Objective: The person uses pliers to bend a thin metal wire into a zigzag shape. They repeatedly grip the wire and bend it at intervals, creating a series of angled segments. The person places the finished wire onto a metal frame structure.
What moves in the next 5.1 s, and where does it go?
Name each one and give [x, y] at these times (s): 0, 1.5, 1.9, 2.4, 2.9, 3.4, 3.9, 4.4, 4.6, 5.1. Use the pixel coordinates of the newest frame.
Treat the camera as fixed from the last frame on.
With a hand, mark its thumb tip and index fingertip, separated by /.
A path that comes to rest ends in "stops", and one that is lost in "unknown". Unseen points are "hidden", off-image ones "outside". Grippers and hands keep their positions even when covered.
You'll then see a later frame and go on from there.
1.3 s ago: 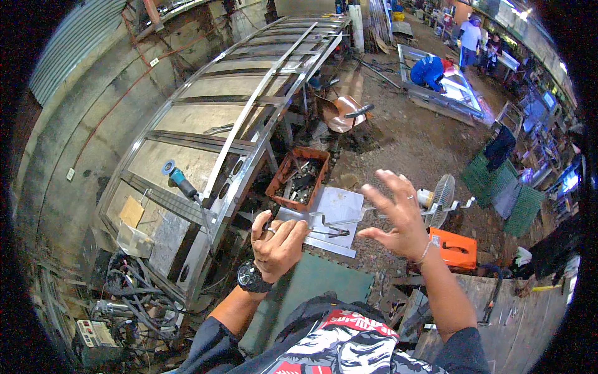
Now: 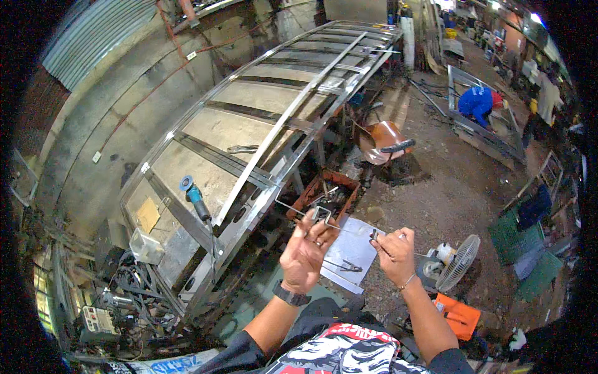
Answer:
zigzag bent metal strip: [355, 234] [271, 124] [234, 128] [248, 148] [224, 150] [238, 126] [259, 113] [268, 115] [270, 117] [271, 109]
steel locking pliers: [243, 149] [243, 149] [243, 149] [242, 154] [238, 126] [267, 104] [280, 95] [288, 96] stops
left hand: [297, 229]/[317, 212] [277, 123]/[267, 121] [242, 125]/[228, 127] [255, 145]/[239, 150] [223, 147]/[222, 149] [236, 129]/[236, 125] [257, 114]/[256, 113] [267, 116]/[267, 116] [268, 118]/[271, 119] [272, 115]/[277, 117]
right hand: [373, 244]/[377, 240] [324, 145]/[321, 144] [263, 134]/[262, 131] [252, 163]/[249, 156] [245, 128]/[243, 135] [286, 114]/[266, 123] [288, 97]/[272, 115] [293, 100]/[282, 118] [294, 102]/[287, 117] [298, 104]/[298, 115]

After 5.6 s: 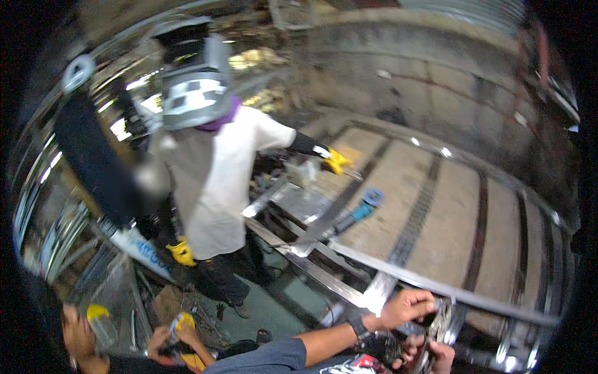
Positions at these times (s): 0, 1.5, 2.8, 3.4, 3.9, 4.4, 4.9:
zigzag bent metal strip: [435, 307] [370, 338] [427, 354] [424, 332] [424, 309] [410, 310] [403, 326]
steel locking pliers: [436, 335] [430, 338] [445, 362] [441, 337] [429, 323] [415, 322] [419, 326]
left hand: [429, 307]/[430, 311] [373, 349]/[383, 320] [431, 363]/[432, 341] outside outside [211, 314]/[215, 314] [360, 347]/[350, 321]
right hand: [432, 343]/[410, 341] [444, 346]/[429, 327] [436, 362]/[420, 346] [442, 339]/[441, 345] [441, 320]/[423, 306] [426, 319]/[413, 308] [428, 323]/[420, 324]

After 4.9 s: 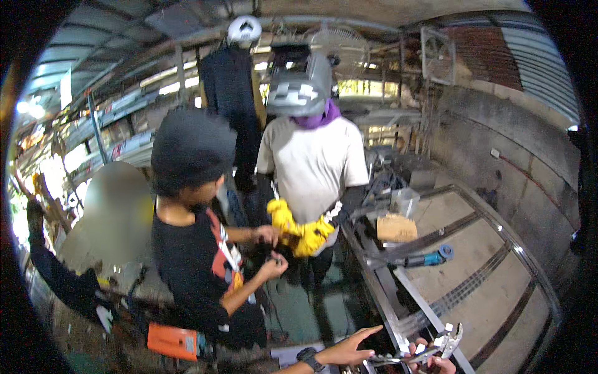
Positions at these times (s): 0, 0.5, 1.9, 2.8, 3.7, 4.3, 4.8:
zigzag bent metal strip: [420, 349] outside hidden [384, 256] [449, 320] [436, 337] [427, 328]
steel locking pliers: [434, 352] outside hidden outside outside outside outside
left hand: [375, 351]/[383, 325] outside [348, 324]/[352, 323] [375, 260]/[392, 258] [442, 333]/[452, 328] [424, 345]/[432, 339] [418, 344]/[422, 330]
right hand: [440, 357]/[433, 355] outside/[438, 371] [373, 334]/[369, 334] outside outside outside outside

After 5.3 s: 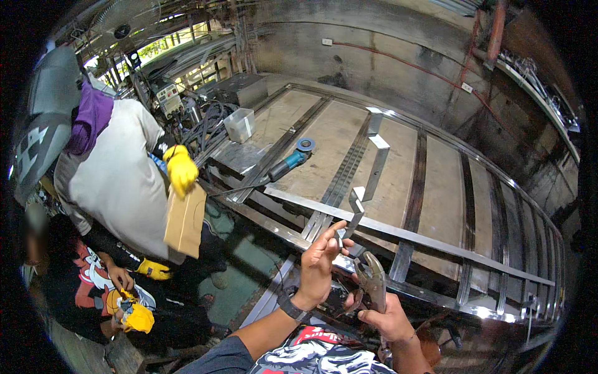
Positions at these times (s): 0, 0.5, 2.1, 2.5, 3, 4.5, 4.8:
zigzag bent metal strip: [351, 227] [379, 236] [434, 254] [430, 266] [395, 306] [374, 320] [379, 315]
steel locking pliers: [373, 288] [392, 296] [445, 300] [430, 301] [395, 323] [387, 325] [394, 324]
left hand: [335, 240]/[341, 224] [372, 252]/[369, 233] [425, 274]/[428, 269] [413, 280]/[418, 274] [385, 310]/[391, 298] [373, 322]/[371, 308] [376, 316]/[377, 305]
right hand: [359, 314]/[352, 299] [381, 321]/[375, 304] [439, 318]/[426, 290] [438, 318]/[405, 295] [393, 339]/[373, 327] [379, 338]/[378, 333] [384, 333]/[383, 329]

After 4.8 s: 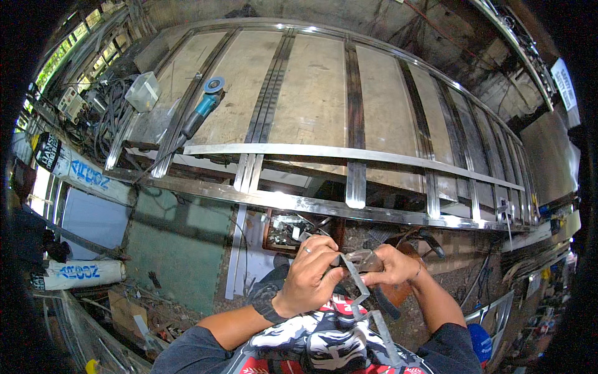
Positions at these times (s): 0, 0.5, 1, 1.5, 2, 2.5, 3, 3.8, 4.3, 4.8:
zigzag bent metal strip: [348, 266] [364, 248] [385, 253] [375, 265] [360, 261] [354, 253] [312, 197] [260, 145] [158, 171] [206, 176]
steel locking pliers: [368, 269] [377, 268] [386, 272] [383, 272] [378, 277] [378, 264] [384, 245] [336, 244] [298, 249] [278, 254]
left hand: [344, 271]/[340, 258] [352, 267]/[355, 252] [360, 277]/[374, 265] [353, 285]/[366, 274] [343, 280]/[350, 269] [335, 271]/[341, 264] [307, 223]/[305, 213] [252, 163]/[268, 166] [162, 195]/[161, 189] [237, 194]/[227, 177]
right hand: [359, 284]/[357, 276] [382, 285]/[371, 277] [394, 274]/[368, 267] [389, 279]/[364, 274] [386, 290]/[365, 286] [384, 278]/[372, 275] [394, 240]/[368, 233] [330, 273]/[293, 233] [290, 272]/[256, 246] [268, 277]/[245, 273]

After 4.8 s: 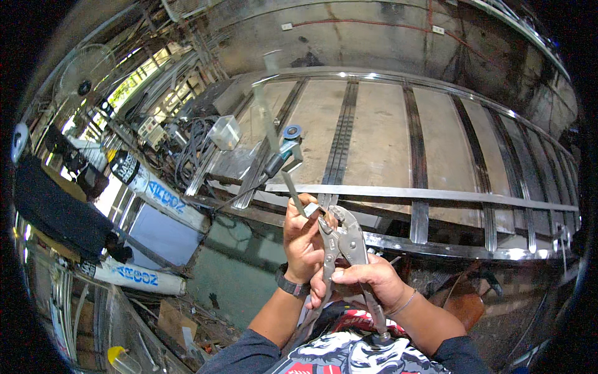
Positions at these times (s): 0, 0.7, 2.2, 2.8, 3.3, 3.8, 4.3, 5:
zigzag bent metal strip: [297, 201] [325, 197] [297, 180] [283, 194] [285, 197] [354, 167] [355, 164] [359, 161]
steel locking pliers: [348, 257] [363, 264] [356, 270] [352, 274] [350, 277] [379, 242] [374, 242] [372, 236]
left hand: [319, 216]/[313, 203] [321, 209]/[336, 202] [288, 178]/[321, 187] [255, 206]/[306, 202] [259, 210]/[308, 205] [332, 191]/[356, 184] [348, 206]/[363, 209] [352, 203]/[370, 207]
right hand: [338, 273]/[320, 272] [349, 269]/[342, 273] [339, 279]/[323, 270] [338, 287]/[318, 273] [335, 288]/[317, 272] [365, 225]/[349, 220] [365, 223]/[343, 214] [361, 230]/[343, 234]

